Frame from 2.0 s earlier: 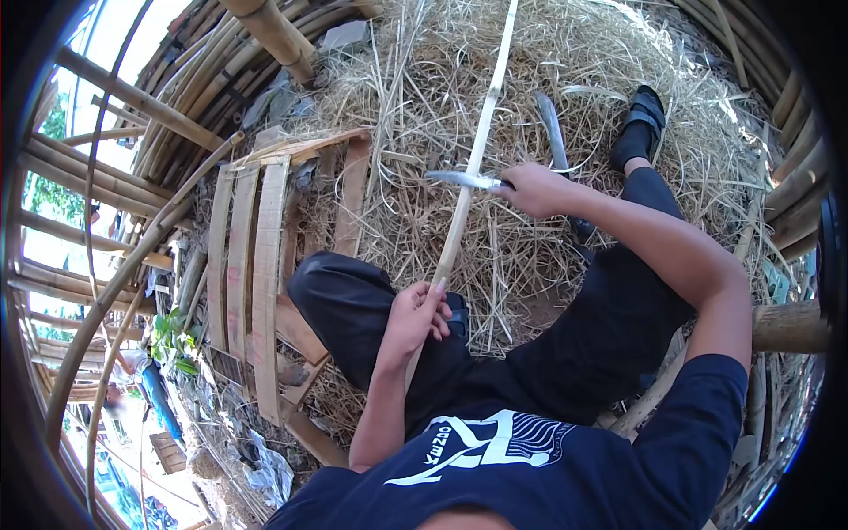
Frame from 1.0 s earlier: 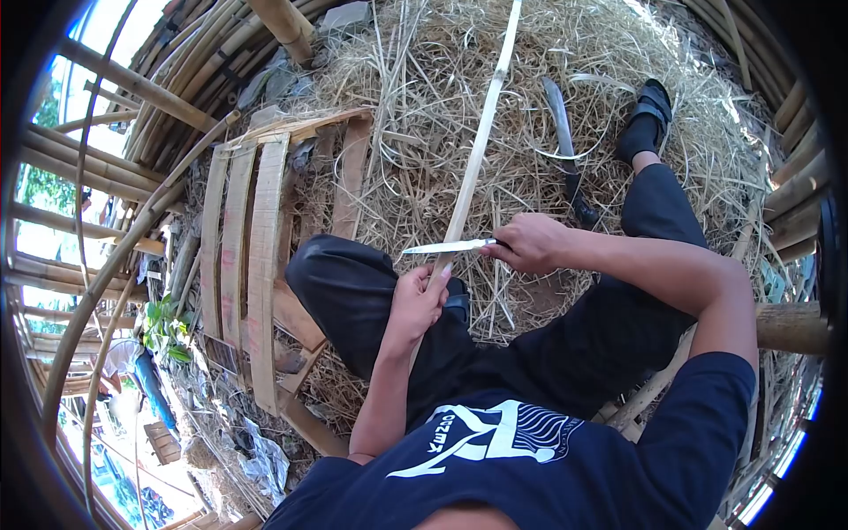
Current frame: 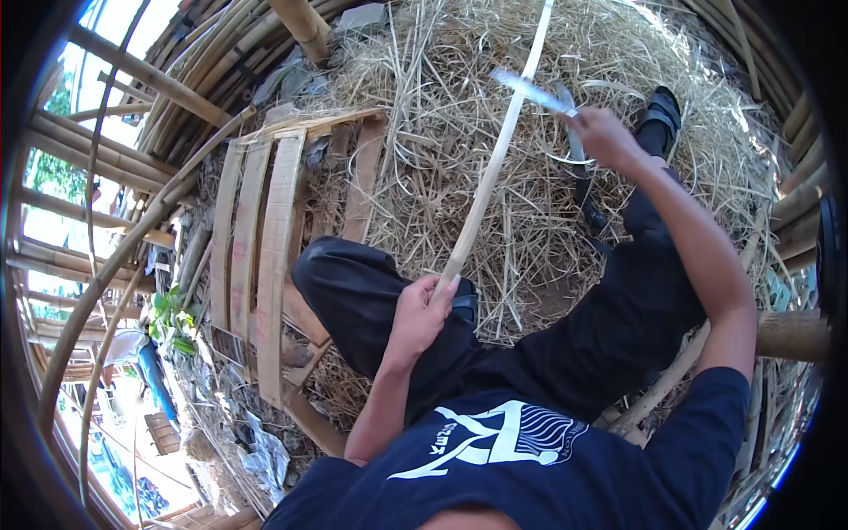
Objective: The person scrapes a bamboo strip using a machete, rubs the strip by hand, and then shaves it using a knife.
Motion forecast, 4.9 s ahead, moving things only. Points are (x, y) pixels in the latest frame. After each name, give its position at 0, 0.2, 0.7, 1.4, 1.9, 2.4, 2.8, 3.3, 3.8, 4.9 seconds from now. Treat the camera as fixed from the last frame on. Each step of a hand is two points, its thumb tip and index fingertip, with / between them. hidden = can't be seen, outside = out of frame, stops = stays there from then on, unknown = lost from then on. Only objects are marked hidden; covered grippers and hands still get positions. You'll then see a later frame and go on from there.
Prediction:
long pale bamboo strip: (485, 191) (489, 179) (474, 188) (478, 190) (477, 200) (473, 213) (472, 210) (481, 200) (479, 205) (472, 211)
knife with black handle: (543, 99) (485, 190) (491, 172) (460, 241) (575, 82) (487, 197) (589, 102) (489, 202) (491, 195) (492, 176)
left hand: (456, 279)/(454, 296) (460, 263)/(454, 272) (449, 262)/(443, 269) (450, 270)/(442, 275) (432, 315)/(424, 315) (441, 297)/(432, 298) (433, 318)/(425, 318) (445, 311)/(436, 311) (448, 298)/(440, 299) (445, 305)/(440, 300)
right hand: (561, 116)/(574, 129) (512, 198)/(526, 203) (532, 181)/(533, 183) (497, 241)/(512, 238) (589, 94)/(602, 107) (519, 198)/(537, 194) (606, 116)/(619, 133) (519, 200)/(540, 201) (523, 199)/(541, 202) (514, 178)/(533, 179)

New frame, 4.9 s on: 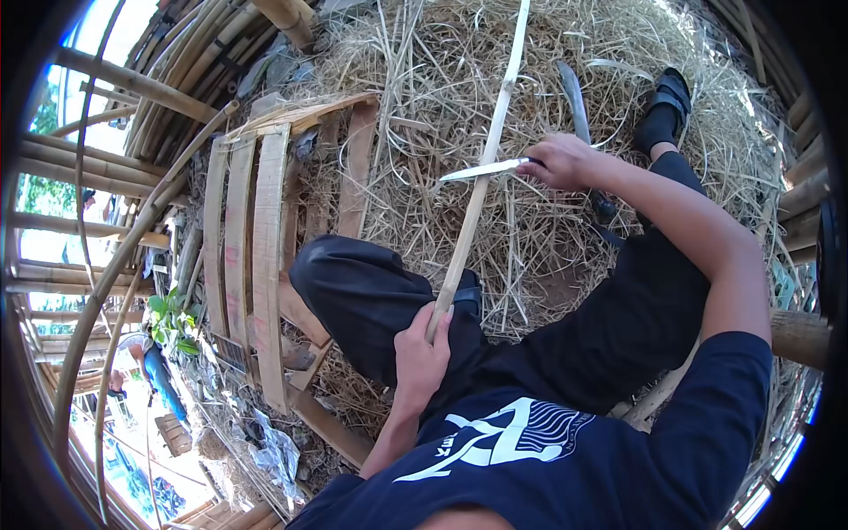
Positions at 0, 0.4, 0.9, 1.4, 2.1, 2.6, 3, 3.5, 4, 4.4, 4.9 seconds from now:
long pale bamboo strip: (474, 208) (476, 206) (473, 197) (479, 184) (490, 168) (496, 158) stops
knife with black handle: (494, 167) (519, 125) (512, 129) (518, 101) (469, 183) (484, 168) (510, 110) (506, 109) (508, 115) (526, 83) (524, 82)
right hand: (519, 169)/(539, 169) (539, 128)/(557, 129) (530, 144)/(551, 154) (536, 115)/(558, 130) (505, 187)/(523, 183) (517, 177)/(534, 175) (538, 128)/(553, 134) (531, 127)/(547, 132) (535, 137)/(550, 142) (549, 106)/(562, 107) (550, 105)/(561, 110)

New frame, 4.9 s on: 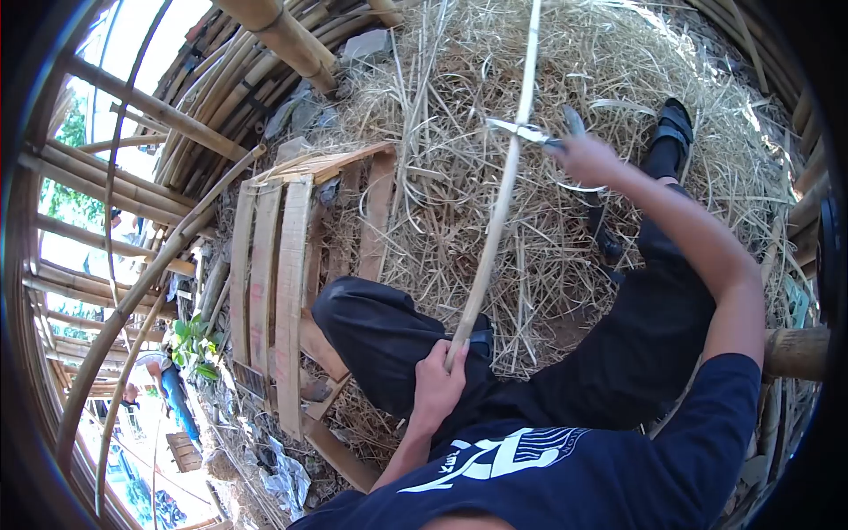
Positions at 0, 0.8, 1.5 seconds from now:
knife with black handle: (526, 132) (522, 141) (471, 258)
right hand: (551, 154)/(563, 157) (535, 164)/(555, 180) (509, 253)/(524, 238)

